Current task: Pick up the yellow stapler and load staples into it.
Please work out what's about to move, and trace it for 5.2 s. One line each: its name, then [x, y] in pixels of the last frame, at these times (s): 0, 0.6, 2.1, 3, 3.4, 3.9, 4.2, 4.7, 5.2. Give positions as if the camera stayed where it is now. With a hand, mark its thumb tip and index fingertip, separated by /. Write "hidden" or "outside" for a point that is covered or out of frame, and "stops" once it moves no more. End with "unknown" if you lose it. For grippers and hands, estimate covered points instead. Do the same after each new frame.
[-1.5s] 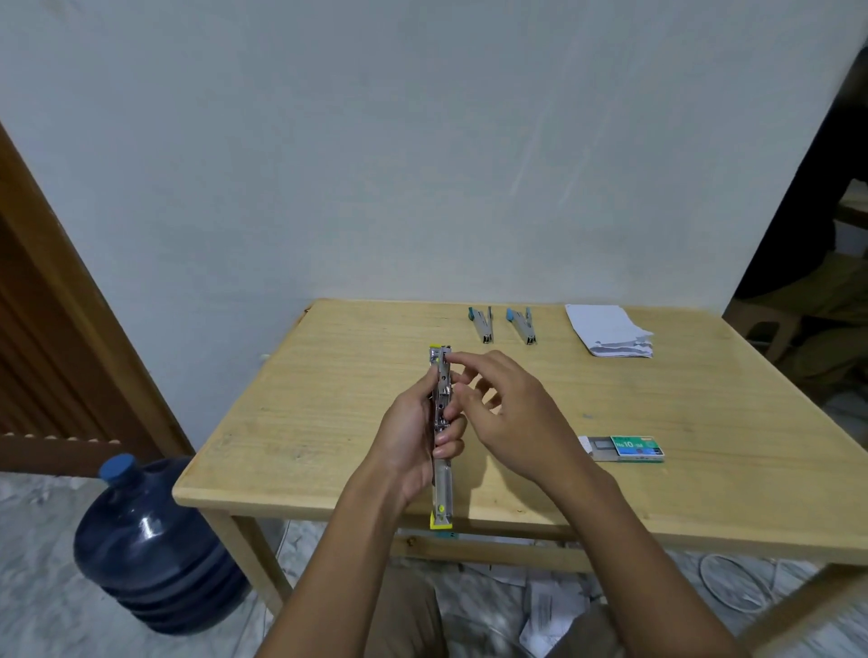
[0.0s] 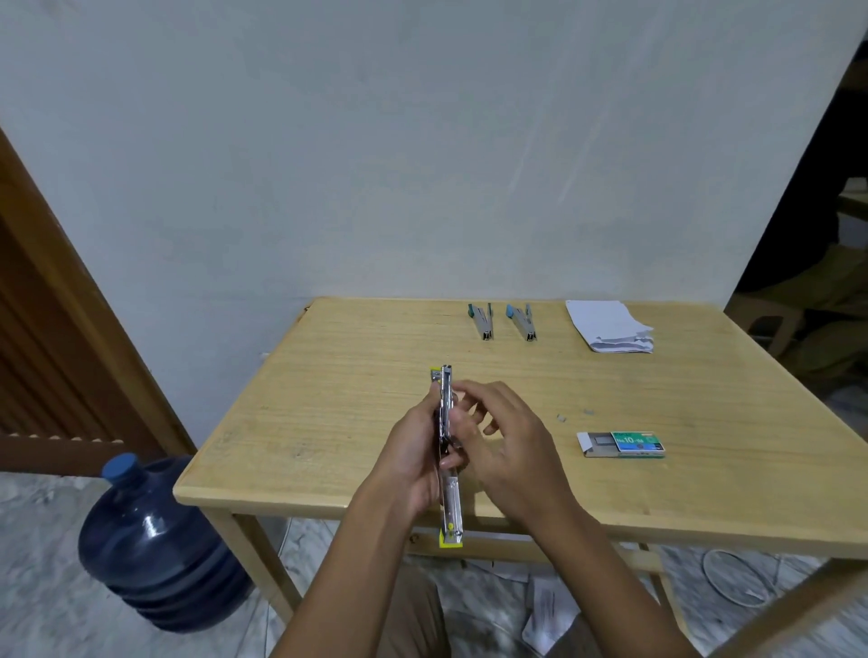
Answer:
yellow stapler: [448, 450] [448, 456] [441, 454] [453, 439] [480, 447] stops
green and blue staple box: [625, 444] [625, 444] [625, 444] [625, 444] [625, 444] [625, 444] [614, 449] stops
left hand: [445, 379]/[477, 410] [446, 381]/[473, 410] [446, 381]/[459, 419] [470, 366]/[481, 402] [485, 382]/[501, 403] stops
right hand: [455, 411]/[445, 385] [457, 381]/[446, 420] [510, 392]/[471, 394] [534, 404]/[536, 380] [569, 391]/[545, 399] [607, 396]/[599, 396] [601, 438]/[594, 437] [606, 435]/[603, 440] [602, 436]/[604, 442]

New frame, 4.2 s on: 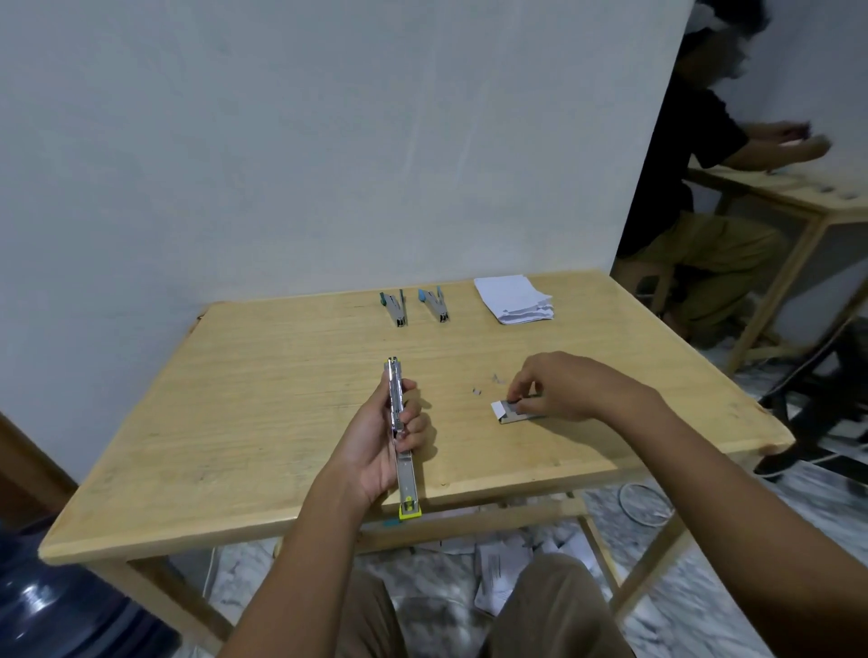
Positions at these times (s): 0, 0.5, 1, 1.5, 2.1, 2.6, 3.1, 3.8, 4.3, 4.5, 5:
strip of staples: hidden hidden hidden hidden hidden [456, 371] [398, 382] [397, 385] hidden hidden hidden
left hand: [396, 368]/[415, 390] [395, 369]/[414, 389] [395, 368]/[414, 389] [397, 368]/[416, 389] [397, 368]/[416, 389] [399, 368]/[418, 389] [399, 367]/[408, 414] [400, 371]/[417, 395] [398, 369]/[419, 400] [398, 370]/[425, 386] [395, 375]/[421, 388]
right hand: [513, 404]/[507, 404] [518, 400]/[516, 405] [514, 402]/[517, 407] [502, 393]/[505, 391] [496, 391]/[486, 384] [461, 365]/[458, 358] [399, 385]/[394, 379] [395, 384]/[388, 379] [406, 390]/[400, 388] [402, 399]/[399, 408] [399, 396]/[403, 385]

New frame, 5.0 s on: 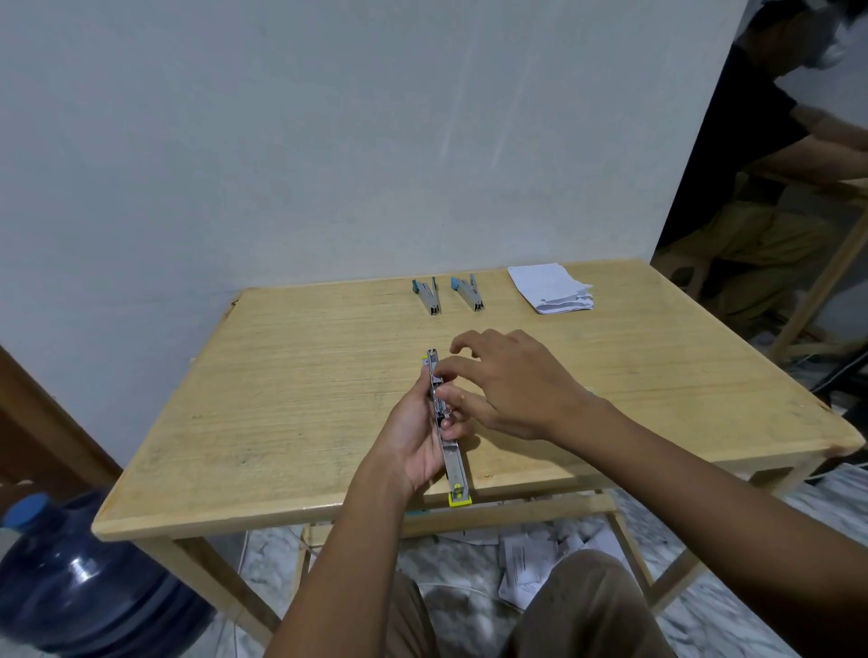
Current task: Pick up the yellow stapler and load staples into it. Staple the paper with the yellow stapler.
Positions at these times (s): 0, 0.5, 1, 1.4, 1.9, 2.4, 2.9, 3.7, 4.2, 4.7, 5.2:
yellow stapler: [442, 425] [444, 426] [445, 426] [444, 424] [448, 427] [442, 423] [443, 409] [462, 385] [460, 386] [566, 333] [642, 308]
left hand: [434, 364]/[462, 378] [435, 367]/[460, 393] [433, 371]/[459, 385] [430, 368]/[460, 388] [432, 367]/[461, 386] [430, 371]/[452, 386] [427, 367]/[450, 381] [449, 365]/[486, 376] [452, 366]/[484, 377] [478, 351]/[493, 368] [547, 277]/[517, 285]
right hand: [443, 385]/[444, 374] [450, 370]/[438, 369] [449, 414]/[447, 393] [446, 384]/[443, 383] [442, 373]/[440, 376] [443, 466]/[440, 428] [468, 455]/[461, 427] [468, 340]/[450, 363] [465, 339]/[449, 359] [577, 293]/[551, 319] [650, 263]/[621, 291]

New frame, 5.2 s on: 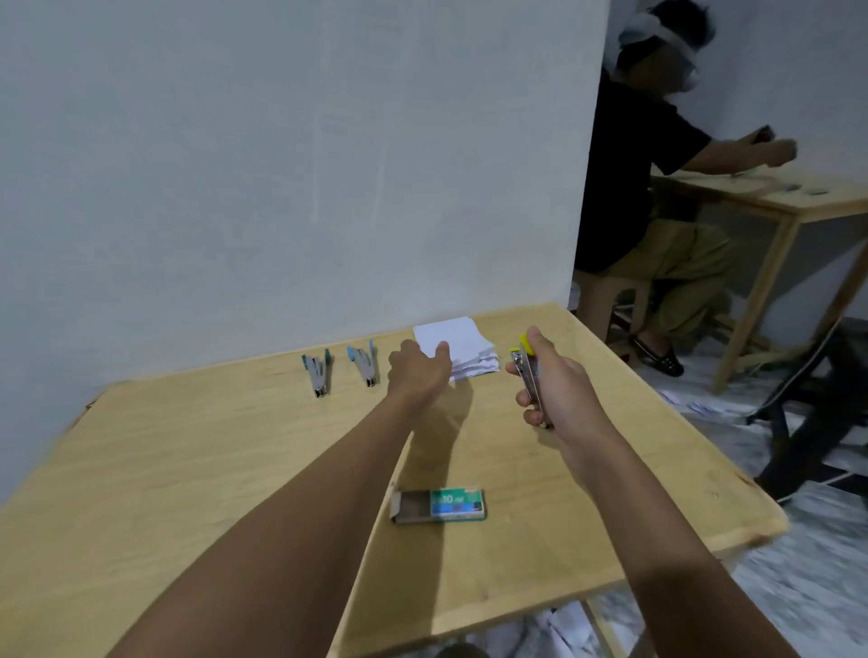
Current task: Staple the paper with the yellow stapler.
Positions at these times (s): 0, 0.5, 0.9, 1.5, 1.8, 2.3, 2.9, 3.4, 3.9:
yellow stapler: [530, 379] [533, 356] [566, 338] [481, 384] [378, 498] [417, 447] [332, 438] [300, 459] [295, 457]
folded white paper: [457, 346] [457, 347] [447, 337] [323, 427] [229, 531] [158, 547] [175, 520] [191, 536] [188, 523]
left hand: [441, 341]/[416, 349] [445, 358]/[434, 359] [433, 344]/[429, 331] [300, 407]/[329, 359] [166, 423]/[257, 434] [127, 483]/[188, 453] [155, 463]/[198, 440] [197, 487]/[225, 474] [189, 464]/[210, 469]
right hand: [529, 328]/[507, 360] [531, 314]/[512, 345] [526, 327]/[531, 326] [411, 392]/[413, 356] [388, 456]/[316, 450] [328, 460]/[328, 437] [244, 461]/[311, 484] [242, 490]/[265, 501] [242, 479]/[273, 495]

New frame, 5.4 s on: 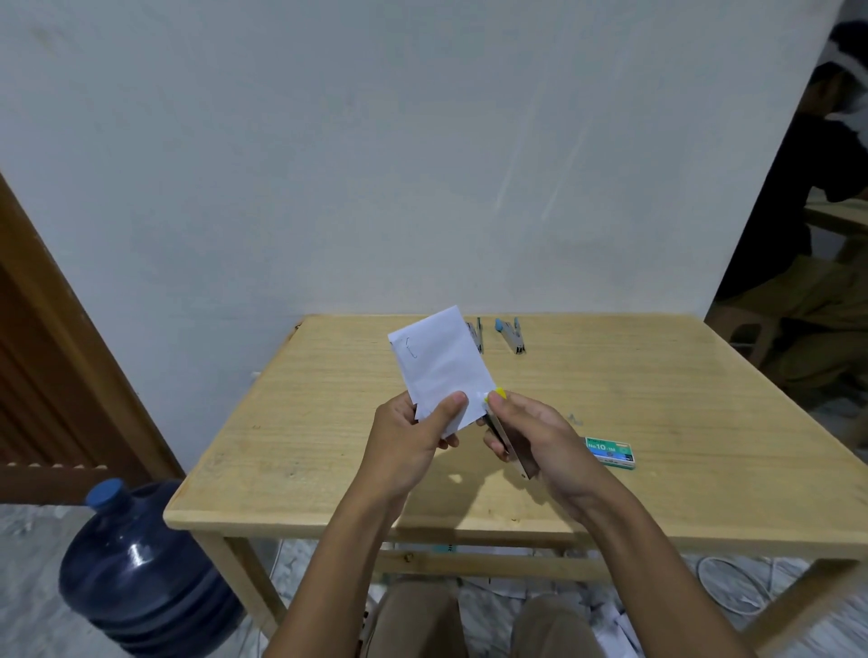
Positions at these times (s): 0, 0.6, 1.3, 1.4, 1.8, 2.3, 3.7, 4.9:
yellow stapler: [505, 429] [511, 433] [544, 388] [552, 384] [568, 380] [618, 378] [629, 346] [434, 340]
folded white paper: [442, 368] [449, 368] [456, 377] [464, 387] [490, 413] [531, 384] [567, 341] [567, 341]
left hand: [462, 394]/[466, 402] [466, 392]/[474, 399] [466, 395]/[479, 402] [446, 385]/[459, 392] [459, 407]/[461, 423] [510, 386]/[491, 364] [521, 373]/[503, 358] [438, 411]/[407, 401]
right hand: [483, 390]/[474, 419] [489, 397]/[495, 414] [503, 391]/[507, 394] [512, 391]/[517, 396] [537, 391]/[538, 401] [599, 373]/[609, 399] [621, 353]/[620, 363] [441, 355]/[446, 351]

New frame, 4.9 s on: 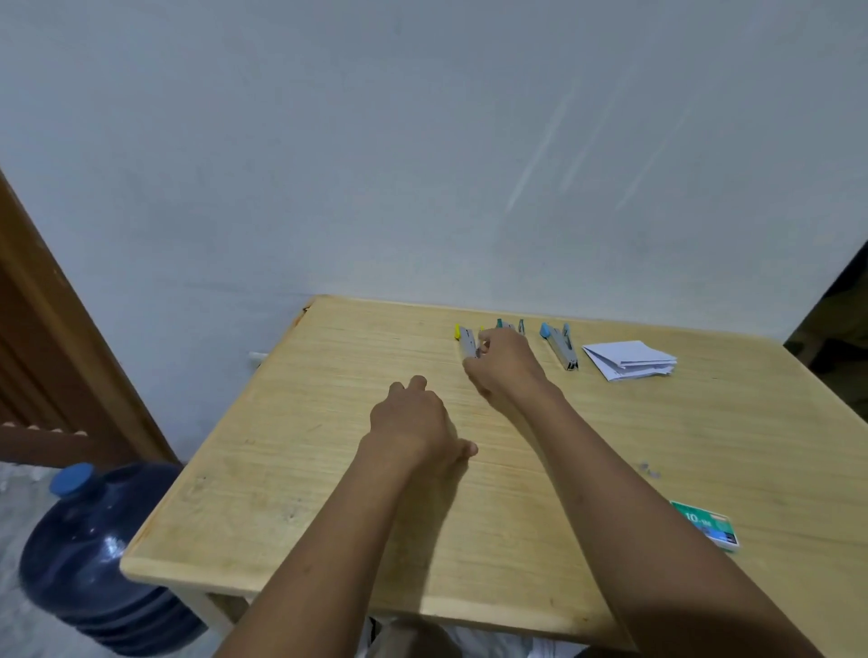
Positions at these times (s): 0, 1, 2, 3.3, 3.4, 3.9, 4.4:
yellow stapler: [468, 342] [454, 329] stops
green and blue staple box: [705, 525] [705, 525] [694, 529] [745, 546] [744, 549] [747, 549] [718, 574]
left hand: [477, 441]/[436, 418] [475, 438]/[437, 415] [653, 531]/[665, 504] [652, 525]/[667, 517] [647, 524]/[664, 502] [649, 494]/[668, 478] [632, 567]/[654, 551]
right hand: [478, 363]/[487, 361] [572, 410]/[574, 399] [694, 529]/[684, 492] [723, 539]/[709, 497] [722, 541]/[708, 499] [719, 540]/[708, 499] [685, 565]/[676, 518]

